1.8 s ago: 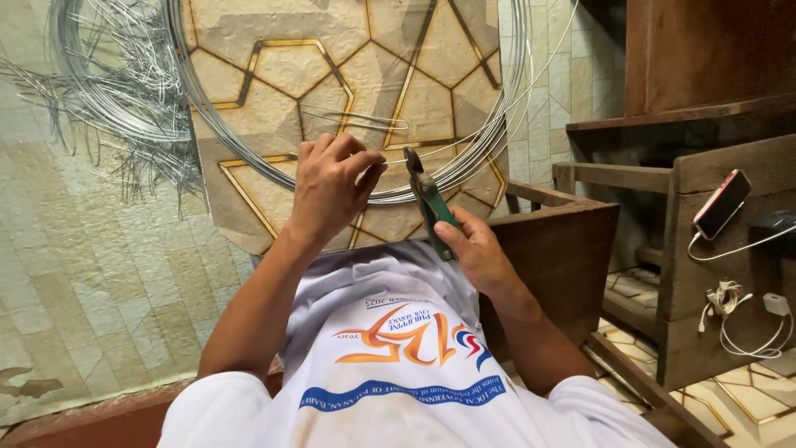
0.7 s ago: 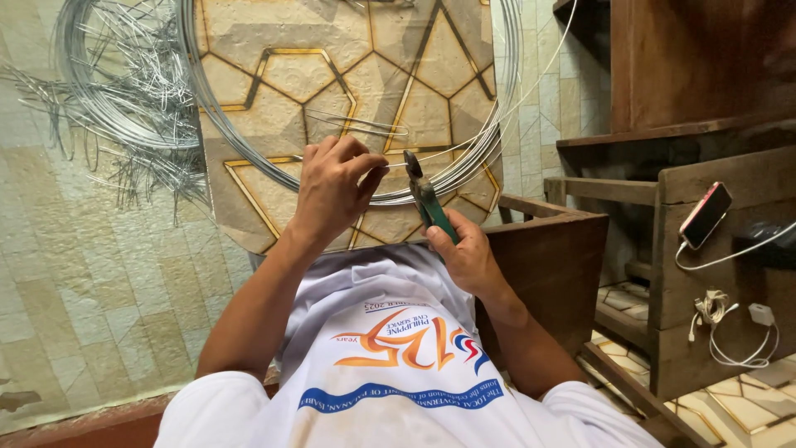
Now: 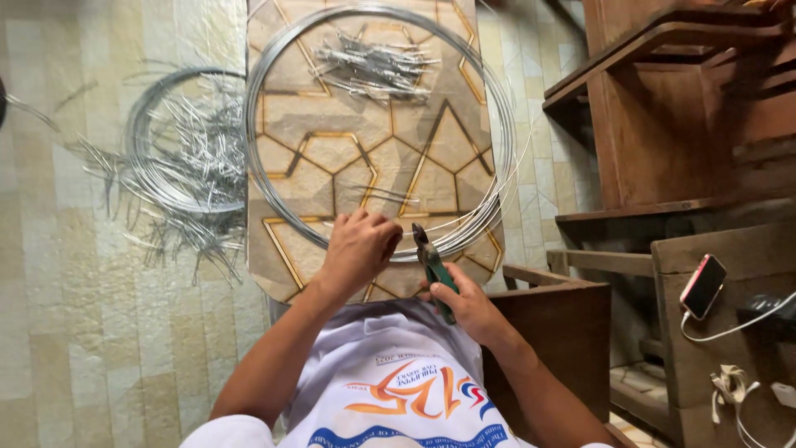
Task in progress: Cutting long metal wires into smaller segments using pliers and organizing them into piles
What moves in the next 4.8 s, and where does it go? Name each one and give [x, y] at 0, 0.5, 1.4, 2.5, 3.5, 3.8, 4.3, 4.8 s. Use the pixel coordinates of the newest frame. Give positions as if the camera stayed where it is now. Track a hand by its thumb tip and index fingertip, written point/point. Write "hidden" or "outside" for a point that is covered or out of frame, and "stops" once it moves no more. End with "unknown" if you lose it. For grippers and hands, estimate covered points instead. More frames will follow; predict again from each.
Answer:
green-handled cutting pliers: [433, 266] [438, 259] [440, 258] [436, 252] [428, 247] [425, 244] [430, 243] [468, 246]
large coil of silver wire: [379, 131] [385, 138] [390, 134] [393, 122] [371, 129] [367, 136] [366, 145] [383, 141]
single short wire segment: [373, 231] [379, 231] [391, 233] [389, 227] [370, 226] stops
left hand: [399, 239]/[397, 239] [409, 238]/[407, 234] [401, 234]/[444, 232] [407, 236]/[438, 226] [399, 227]/[430, 219] stops
right hand: [429, 286]/[421, 273] [425, 293]/[434, 284] [421, 281]/[434, 286] [421, 274]/[436, 283] [419, 274]/[438, 283] [421, 272]/[439, 283] [426, 273]/[439, 284] [468, 283]/[463, 261]

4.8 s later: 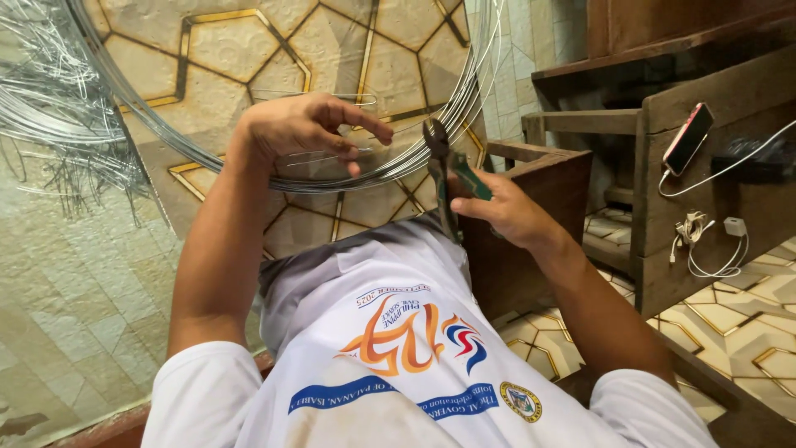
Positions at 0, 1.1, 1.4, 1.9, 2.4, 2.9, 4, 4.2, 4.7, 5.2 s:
green-handled cutting pliers: [449, 168] [555, 222] [580, 220] [553, 92] [387, 31] [386, 38] stops
small bunch of short wire segments: [316, 95] [316, 95] [316, 95] [316, 95] [316, 95] [330, 108] [323, 83] [305, 92] [325, 105] [320, 101]
single short wire segment: [323, 157] [339, 163] [338, 160] [329, 158] [324, 163] [339, 130] hidden hidden hidden hidden
left hand: [355, 154]/[387, 136] [362, 161]/[391, 144] [362, 158]/[393, 143] [359, 155]/[386, 137] [356, 162]/[381, 147] [358, 132]/[383, 121] [361, 78]/[366, 72] [259, 78]/[261, 66] [295, 101]/[294, 90] [295, 100]/[294, 90]
right hand: [451, 206]/[442, 178] [541, 223]/[530, 235] [567, 222]/[538, 239] [542, 124]/[545, 112] [387, 85]/[394, 58] [397, 152]/[393, 144] [397, 143]/[393, 135] [397, 142]/[393, 136] [356, 127]/[357, 118] [334, 114]/[342, 110]

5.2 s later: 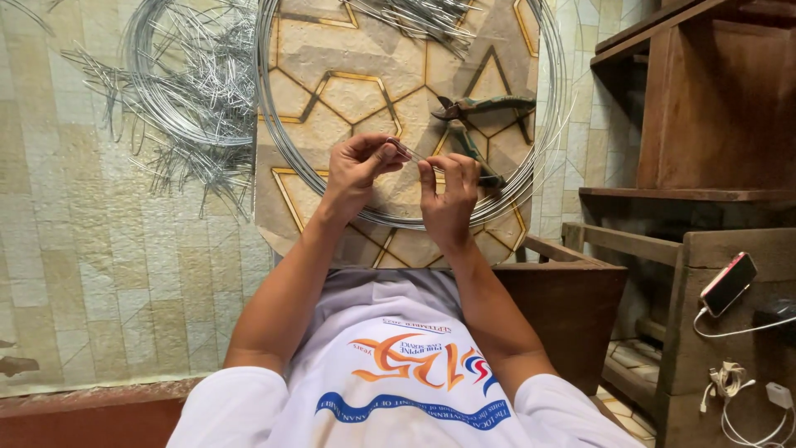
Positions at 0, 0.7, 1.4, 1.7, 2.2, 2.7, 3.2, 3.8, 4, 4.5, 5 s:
green-handled cutting pliers: [473, 122] [473, 122] [473, 122] [473, 122] [473, 122] [473, 122] [470, 109] [465, 99] stops
small bunch of short wire segments: [408, 153] [410, 162] [420, 162] [421, 165] [409, 165] [380, 160] [385, 159] [388, 152] [388, 148] [392, 145] [394, 146]
left hand: [393, 146]/[395, 139] [394, 146]/[395, 142] [390, 143]/[392, 137] [391, 145]/[391, 139] [387, 144]/[389, 139] [359, 123]/[363, 119] [358, 120]/[364, 115] [363, 120]/[368, 116] [365, 118]/[371, 113] [371, 119]/[374, 114] [374, 118]/[375, 111]
right hand: [423, 162]/[431, 161] [422, 167]/[430, 158] [593, 123]/[564, 127] [548, 129]/[555, 123] [553, 161]/[563, 158] [512, 187]/[552, 189] [467, 146]/[474, 133] [414, 186]/[424, 160] [401, 173]/[401, 160] [406, 165]/[410, 162] [403, 166]/[409, 161]

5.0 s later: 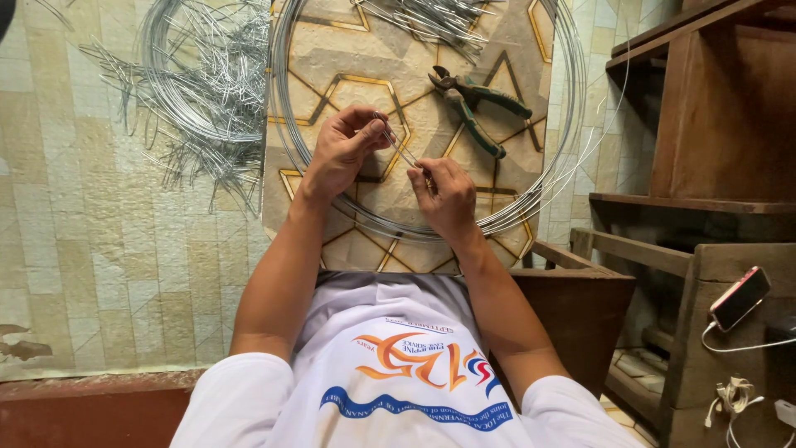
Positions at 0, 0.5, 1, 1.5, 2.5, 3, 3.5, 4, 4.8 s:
small bunch of short wire segments: [402, 149] [403, 149] [400, 150] [402, 150] [376, 134] [345, 124] [387, 142] stops
left hand: [382, 121]/[384, 115] [383, 119]/[388, 111] [381, 121]/[386, 114] [377, 121]/[382, 114] [348, 96]/[356, 88] [296, 88]/[306, 75] [358, 117]/[362, 99] [363, 123]/[369, 106] [366, 124]/[372, 109]

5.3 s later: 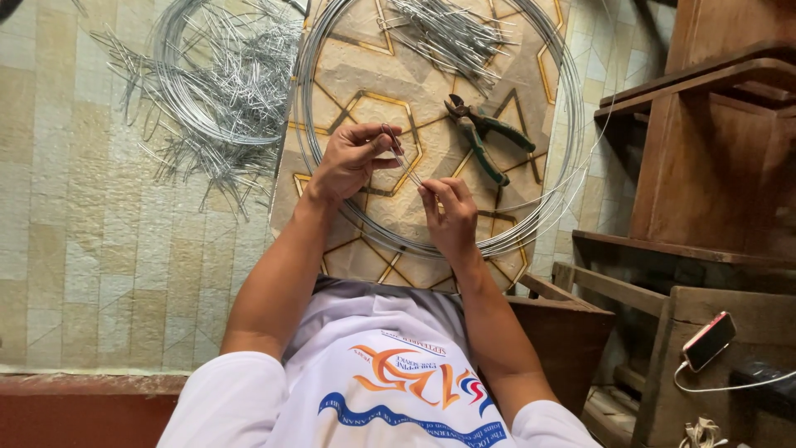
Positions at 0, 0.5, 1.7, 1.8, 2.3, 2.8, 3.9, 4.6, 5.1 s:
small bunch of short wire segments: [405, 165] [407, 166] [400, 160] [406, 161] [412, 156] [414, 154] [413, 150] [413, 147] [414, 155]
left hand: [389, 140]/[395, 129] [388, 136]/[394, 127] [377, 128]/[383, 123] [378, 130]/[385, 125] [403, 148]/[410, 136] [434, 185]/[432, 174] [431, 174]/[428, 170] stops
right hand: [422, 187]/[423, 182] [421, 186]/[423, 182] [428, 185]/[424, 185] [426, 186]/[424, 187] [432, 185]/[437, 190] [434, 183]/[437, 185] [435, 179]/[432, 177] [441, 184]/[438, 181] [440, 186]/[436, 182]

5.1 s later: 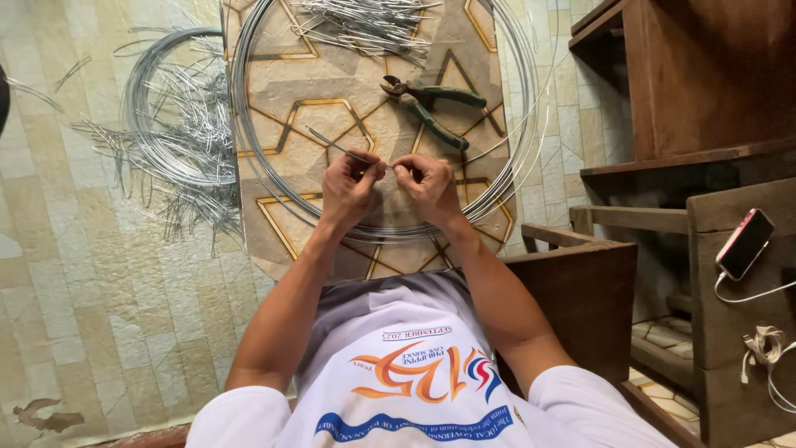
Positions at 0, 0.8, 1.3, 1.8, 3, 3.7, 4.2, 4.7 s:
small bunch of short wire segments: [343, 149] [380, 183] [302, 149] [335, 130] [330, 117] stops
single short wire segment: [389, 167] [389, 169] [382, 162] [386, 167] [418, 185] [403, 185] [410, 184] [412, 185]
left hand: [384, 164]/[378, 161] [393, 176]/[400, 174] [303, 137]/[300, 131] [347, 165]/[329, 141] [398, 173]/[401, 171] [404, 191]/[395, 190] [404, 192]/[391, 192] [408, 193]/[399, 191]
right hand: [395, 169]/[390, 168] [399, 169]/[392, 167] [401, 172]/[395, 170] [400, 172]/[394, 171] [414, 186]/[445, 177] [392, 180]/[435, 171] [398, 177]/[429, 169] [409, 175]/[424, 173]

